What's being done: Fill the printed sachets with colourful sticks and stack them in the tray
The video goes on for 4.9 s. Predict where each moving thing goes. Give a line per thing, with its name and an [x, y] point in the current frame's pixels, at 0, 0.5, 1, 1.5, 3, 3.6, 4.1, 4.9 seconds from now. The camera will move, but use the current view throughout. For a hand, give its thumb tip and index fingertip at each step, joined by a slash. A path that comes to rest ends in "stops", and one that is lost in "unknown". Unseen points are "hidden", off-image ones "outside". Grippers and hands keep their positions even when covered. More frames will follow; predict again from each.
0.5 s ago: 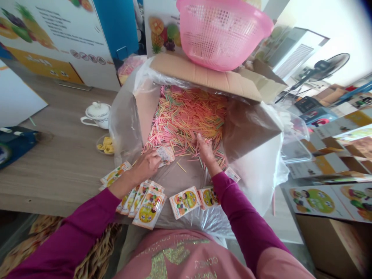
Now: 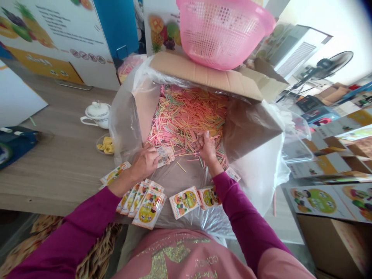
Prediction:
printed fruit sachet: [163, 157] [164, 155] [159, 158] [160, 158] [162, 168] [154, 175] [161, 181] [155, 195]
bunch of colourful sticks: [206, 139] [209, 140] [191, 149] [183, 153] [161, 160] hidden hidden hidden
left hand: [158, 156]/[157, 163] [154, 161]/[157, 163] [153, 156]/[154, 159] [156, 159]/[157, 161] [174, 167]/[171, 166] [159, 176]/[157, 173] [165, 182]/[163, 180] [164, 192]/[162, 190]
right hand: [207, 128]/[199, 136] [211, 129]/[197, 135] [181, 146]/[189, 155] [180, 149]/[183, 156] [167, 147]/[152, 152] [188, 160]/[182, 154] [185, 170]/[184, 164] [160, 197]/[151, 193]

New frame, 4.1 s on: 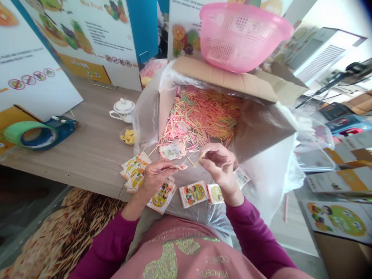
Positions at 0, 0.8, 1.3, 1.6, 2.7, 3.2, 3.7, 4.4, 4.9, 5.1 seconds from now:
printed fruit sachet: [176, 167] [171, 177] [171, 198] [165, 195] [155, 181] stops
fanned pile of filled sachets: [136, 172] [136, 172] [136, 172] [147, 184] [124, 171] stops
bunch of colourful sticks: hidden hidden hidden hidden hidden hidden [204, 139] [216, 132] [219, 134] [226, 133]
left hand: [178, 170]/[177, 169] [178, 178]/[175, 177] [168, 196]/[177, 186] [152, 174]/[154, 166] [173, 158]/[172, 155] [172, 156]/[173, 159] [174, 155]/[175, 158] [174, 156]/[173, 160] [173, 151]/[170, 156] [179, 150]/[175, 152]
right hand: [198, 159]/[198, 154] [175, 181]/[167, 177] [181, 191]/[176, 197] [172, 204]/[169, 201] [199, 152]/[200, 152] [204, 140]/[202, 136] [199, 141]/[198, 137] [210, 127]/[205, 131] [209, 129]/[204, 131] [218, 124]/[209, 127]

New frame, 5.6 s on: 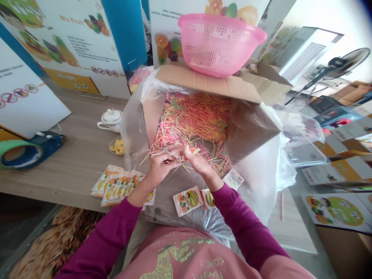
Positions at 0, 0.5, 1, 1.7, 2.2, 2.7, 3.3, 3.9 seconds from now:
printed fruit sachet: [174, 157] [177, 162] [172, 175] [153, 198] stops
bunch of colourful sticks: [188, 152] [180, 156] hidden hidden hidden hidden hidden hidden
left hand: [181, 162]/[177, 163] [188, 168]/[185, 165] [185, 173]/[186, 178] [167, 169]/[167, 168] [166, 162]/[168, 167] stops
right hand: [186, 146]/[167, 157] [186, 142]/[171, 146] [175, 174]/[162, 160] [185, 146]/[188, 144] [191, 143]/[191, 138] unknown

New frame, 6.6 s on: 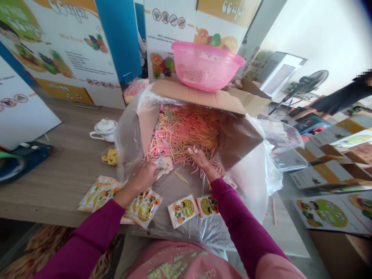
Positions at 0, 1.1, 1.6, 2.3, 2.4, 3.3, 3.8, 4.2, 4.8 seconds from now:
printed fruit sachet: [162, 165] [166, 168] [169, 168] [175, 163] [176, 162] [172, 168] [148, 203] [147, 209] [147, 209]
bunch of colourful sticks: [194, 150] [186, 161] [186, 160] [180, 152] hidden hidden hidden hidden hidden
left hand: [155, 170]/[156, 174] [174, 171]/[170, 173] [176, 167]/[173, 167] [180, 157]/[181, 157] [180, 158]/[180, 157] [171, 171]/[171, 165] [147, 202]/[147, 212] [155, 182]/[158, 179] [159, 173]/[163, 173]
right hand: [192, 147]/[188, 147] [183, 153]/[168, 160] [183, 151]/[167, 161] [183, 146]/[174, 147] [183, 148]/[176, 149] [173, 170]/[172, 174] [175, 181]/[172, 180] [182, 154]/[181, 151] [187, 154]/[180, 146]

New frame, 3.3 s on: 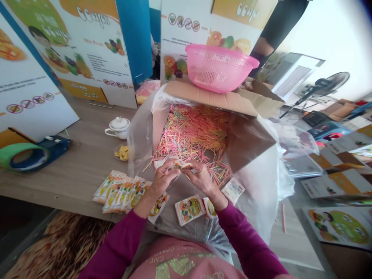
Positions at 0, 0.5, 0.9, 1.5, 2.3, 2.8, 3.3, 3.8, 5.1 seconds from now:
printed fruit sachet: [182, 166] [158, 198] [158, 204] stops
printed fruit sachet: [162, 164] [162, 164] [162, 164] [162, 164] [162, 164] [178, 157] [174, 158] [171, 158] [179, 158]
bunch of colourful sticks: hidden hidden hidden hidden [196, 148] [199, 148] [204, 149] hidden [196, 157]
left hand: [181, 169]/[181, 164] [157, 197]/[156, 206] [164, 179]/[167, 176] [168, 171]/[171, 171] [166, 167]/[168, 171] [165, 166]/[167, 171] [165, 167]/[166, 172] [170, 169]/[171, 171] [183, 166]/[179, 169]
right hand: [183, 168]/[182, 172] [183, 179]/[180, 178] [191, 154]/[189, 151] [195, 154]/[189, 146] [192, 147]/[190, 150] unknown

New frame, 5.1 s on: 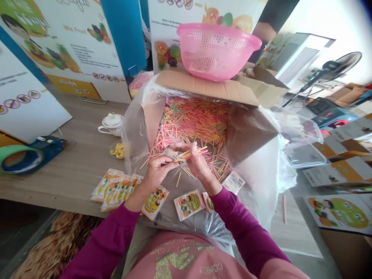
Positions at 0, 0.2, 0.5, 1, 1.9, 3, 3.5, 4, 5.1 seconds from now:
printed fruit sachet: [172, 156] [172, 156] [176, 158] [180, 161] [159, 198] stops
printed fruit sachet: hidden hidden hidden [160, 160] [160, 160] [160, 160] [160, 160] [171, 154] [186, 162]
bunch of colourful sticks: [191, 153] [190, 155] [184, 154] hidden hidden hidden hidden hidden hidden
bunch of colourful sticks: hidden hidden hidden hidden hidden hidden hidden [203, 143] [208, 153]
left hand: [179, 163]/[175, 165] [179, 163]/[176, 164] [181, 160]/[179, 158] [182, 156]/[181, 159] [161, 181]/[163, 179] [169, 162]/[169, 165] [168, 163]/[168, 165] [166, 165]/[168, 166] [177, 166]/[171, 171]
right hand: [194, 141]/[171, 148] [188, 147]/[170, 154] [181, 152]/[167, 143] [197, 141]/[198, 135] [204, 159]/[206, 157] [198, 149]/[197, 145] unknown

